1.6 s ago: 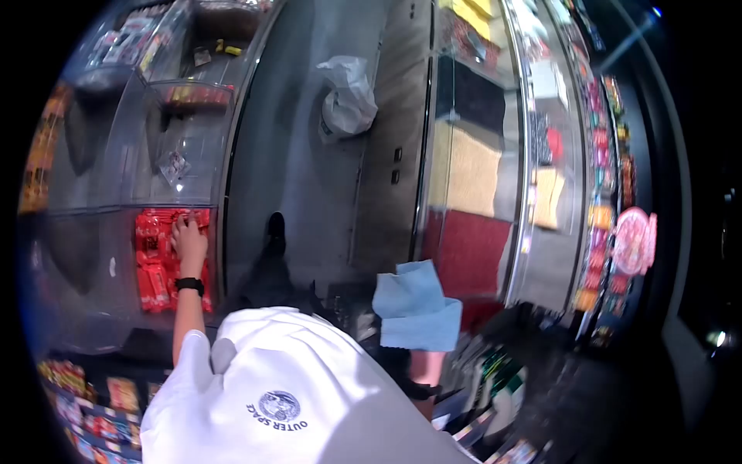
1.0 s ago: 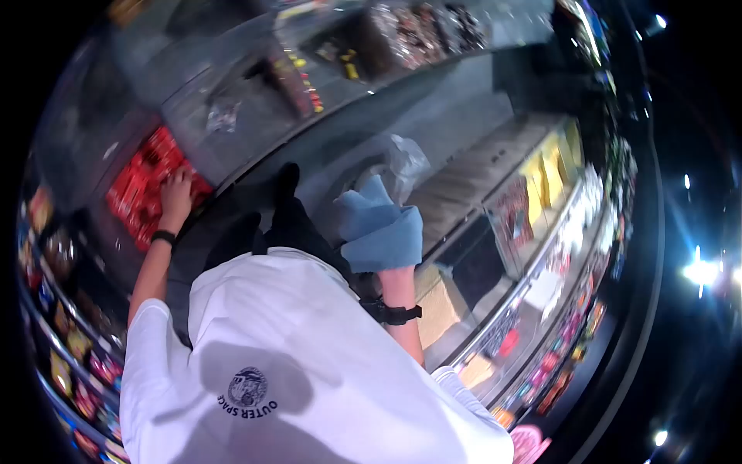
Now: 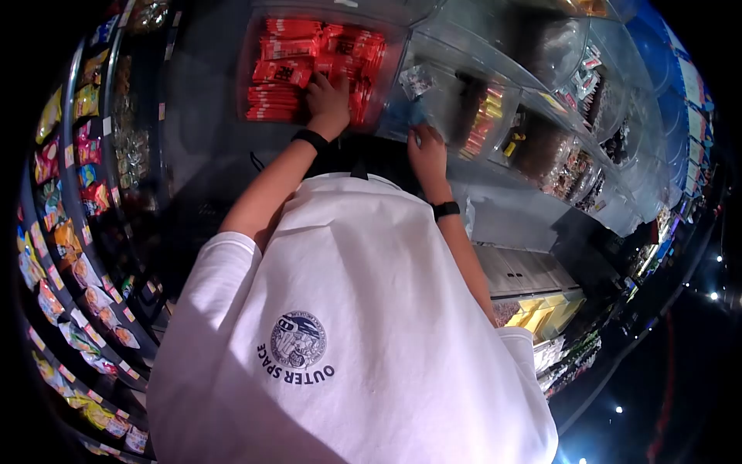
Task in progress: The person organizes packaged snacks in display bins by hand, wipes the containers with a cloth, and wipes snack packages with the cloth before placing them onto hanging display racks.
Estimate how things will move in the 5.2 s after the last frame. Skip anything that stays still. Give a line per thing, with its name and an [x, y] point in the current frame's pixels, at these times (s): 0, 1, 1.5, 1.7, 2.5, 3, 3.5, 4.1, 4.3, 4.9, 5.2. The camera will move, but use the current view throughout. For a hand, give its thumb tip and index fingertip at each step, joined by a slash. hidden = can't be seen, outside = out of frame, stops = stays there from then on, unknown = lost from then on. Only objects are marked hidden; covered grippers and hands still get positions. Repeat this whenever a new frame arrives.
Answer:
blue cleaning cloth: [406, 116] [422, 96] stops
small bunch of red snack packets: [333, 70] [337, 86] [354, 51] [365, 40] [378, 80] [389, 86] [396, 87] [389, 83] [371, 76] hidden hidden
left hand: [343, 105]/[343, 76] [350, 68]/[353, 58] [360, 31]/[375, 36] [367, 22]/[381, 25] [385, 53]/[389, 59] [382, 66]/[375, 77] [355, 30]/[355, 43] [346, 43]/[349, 48] [340, 46]/[344, 49] [335, 47]/[339, 48] [349, 63]/[350, 61]
right hand: [411, 132]/[412, 127] [421, 86]/[419, 76] [405, 71]/[431, 38] [355, 90]/[377, 31] [373, 94]/[389, 68] [389, 89]/[404, 84] [396, 95]/[409, 89] [392, 93]/[401, 83] [372, 84]/[382, 74] [360, 71]/[357, 52] [359, 64]/[363, 50]

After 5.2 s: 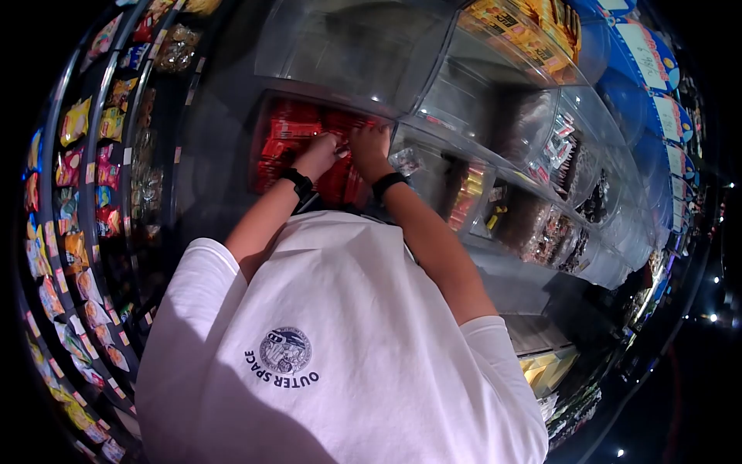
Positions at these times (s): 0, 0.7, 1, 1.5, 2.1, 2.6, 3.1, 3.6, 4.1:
left hand: [345, 148]/[346, 147] [290, 138]/[299, 122] [296, 140]/[305, 127] [336, 148]/[344, 152] [304, 151]/[307, 141] [283, 157]/[295, 141] [290, 156]/[303, 146] [341, 150]/[345, 144] [328, 147]/[337, 137]
right hand: [353, 149]/[358, 136] [361, 142]/[366, 132] [392, 155]/[395, 146] [379, 172]/[379, 162] [370, 171]/[368, 163] [331, 154]/[337, 144] [336, 156]/[339, 151] [352, 137]/[356, 133] [346, 148]/[345, 143]

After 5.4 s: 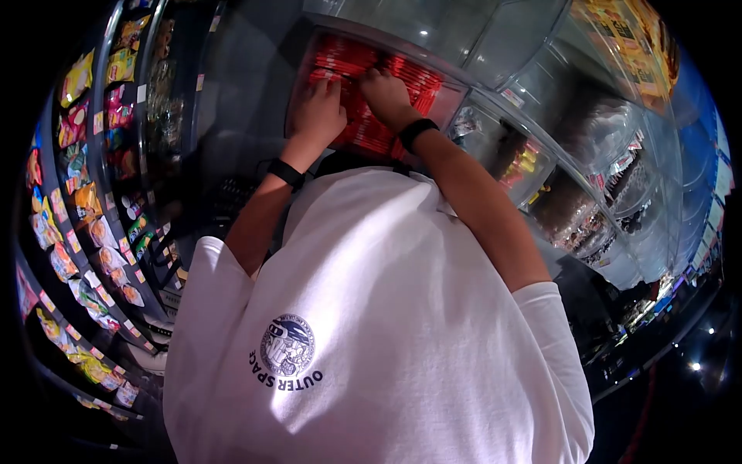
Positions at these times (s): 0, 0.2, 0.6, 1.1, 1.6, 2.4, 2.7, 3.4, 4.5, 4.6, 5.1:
blue cleaning cloth: [454, 142] [454, 142] [454, 142] [454, 142] [454, 142] [454, 142] [454, 142] [454, 142] [540, 266] [545, 276] [576, 288]
left hand: [336, 103]/[336, 81] [336, 106]/[337, 83] [306, 92]/[309, 70] [326, 95]/[329, 63] [350, 114]/[349, 79] [349, 99]/[351, 72] [354, 104]/[355, 76] [388, 118]/[405, 94] [541, 284]/[550, 283] [551, 288]/[559, 289] [585, 294]/[584, 286]
right hand: [367, 90]/[366, 84] [362, 86]/[362, 81] [379, 93]/[383, 91] [367, 89]/[367, 87] [402, 103]/[403, 95] [412, 98]/[412, 92] [405, 95]/[404, 93] [487, 153]/[493, 154] [549, 295]/[549, 290] [556, 299]/[555, 295] [590, 310]/[589, 307]

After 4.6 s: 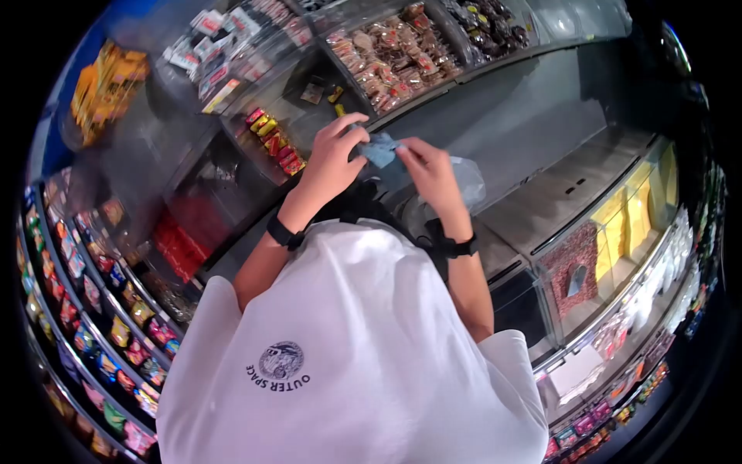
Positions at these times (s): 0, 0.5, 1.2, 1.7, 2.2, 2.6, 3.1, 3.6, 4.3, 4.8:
blue cleaning cloth: [378, 150] [507, 83] [616, 57] [637, 61] [655, 54] [629, 34] [630, 22] [648, 30] hidden [673, 66]
left hand: [363, 156]/[362, 143] [508, 70]/[497, 67] [628, 57]/[624, 56] [656, 72]/[653, 70] [666, 54]/[664, 52] [641, 35]/[642, 33] [642, 32]/[637, 25] [636, 16]/[631, 10] unknown
right hand: [398, 150]/[398, 148] [550, 70]/[545, 70] [634, 68]/[633, 69] [639, 65]/[635, 63] [657, 53]/[653, 49] [623, 28]/[620, 26] [629, 21]/[626, 20] [627, 9]/[626, 8] unknown

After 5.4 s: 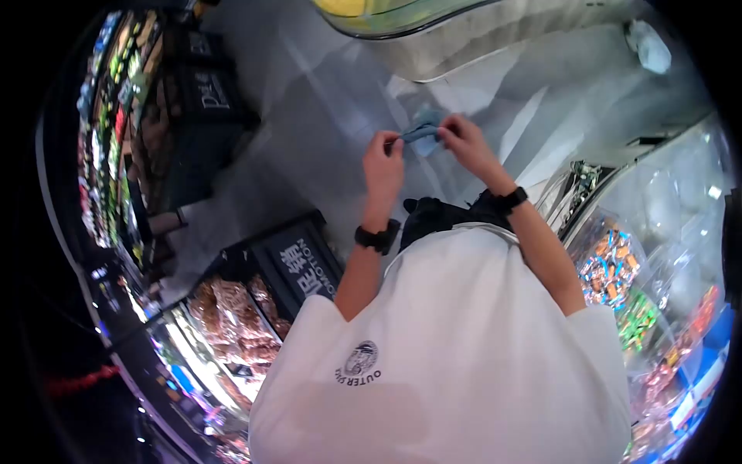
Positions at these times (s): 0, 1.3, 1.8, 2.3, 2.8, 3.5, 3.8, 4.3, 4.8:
blue cleaning cloth: [422, 132] [675, 146] [702, 136] [701, 137] hidden hidden hidden hidden hidden
left hand: [399, 140]/[396, 136] [677, 159]/[673, 158] [704, 143]/[700, 146] [704, 142]/[703, 145] unknown
right hand: [439, 130]/[440, 130] [684, 161]/[683, 164] [707, 149]/[707, 152] [699, 143]/[695, 141] unknown

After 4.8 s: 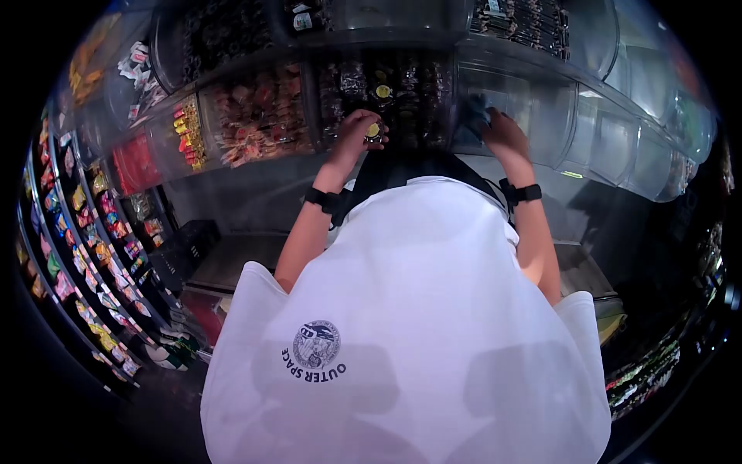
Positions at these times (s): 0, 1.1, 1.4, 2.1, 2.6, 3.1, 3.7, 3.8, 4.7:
dark snack pack with yellow label: [372, 131] hidden hidden [397, 123] [395, 145] [380, 180] [358, 188] [355, 178] [374, 156]
dark snack pack with yellow label: [384, 92] hidden hidden [427, 119] [405, 128] hidden hidden hidden hidden
dark snack pack with yellow label: hidden hidden hidden [387, 99] [387, 99] [387, 99] [391, 102] [392, 102] [387, 159]
left hand: [373, 117]/[380, 117] [382, 103]/[387, 84] [382, 100]/[389, 86] [397, 109]/[410, 106] [384, 116]/[408, 112] [373, 169]/[383, 165] [348, 182]/[353, 172] [349, 173]/[351, 162] [356, 128]/[385, 123]
right hand: [485, 124]/[486, 112] [467, 115]/[469, 106] [456, 113]/[456, 104] [436, 123]/[432, 120] [415, 128]/[415, 117] [407, 121]/[405, 115] [383, 101]/[379, 91] [387, 114]/[395, 97] [388, 166]/[387, 134]

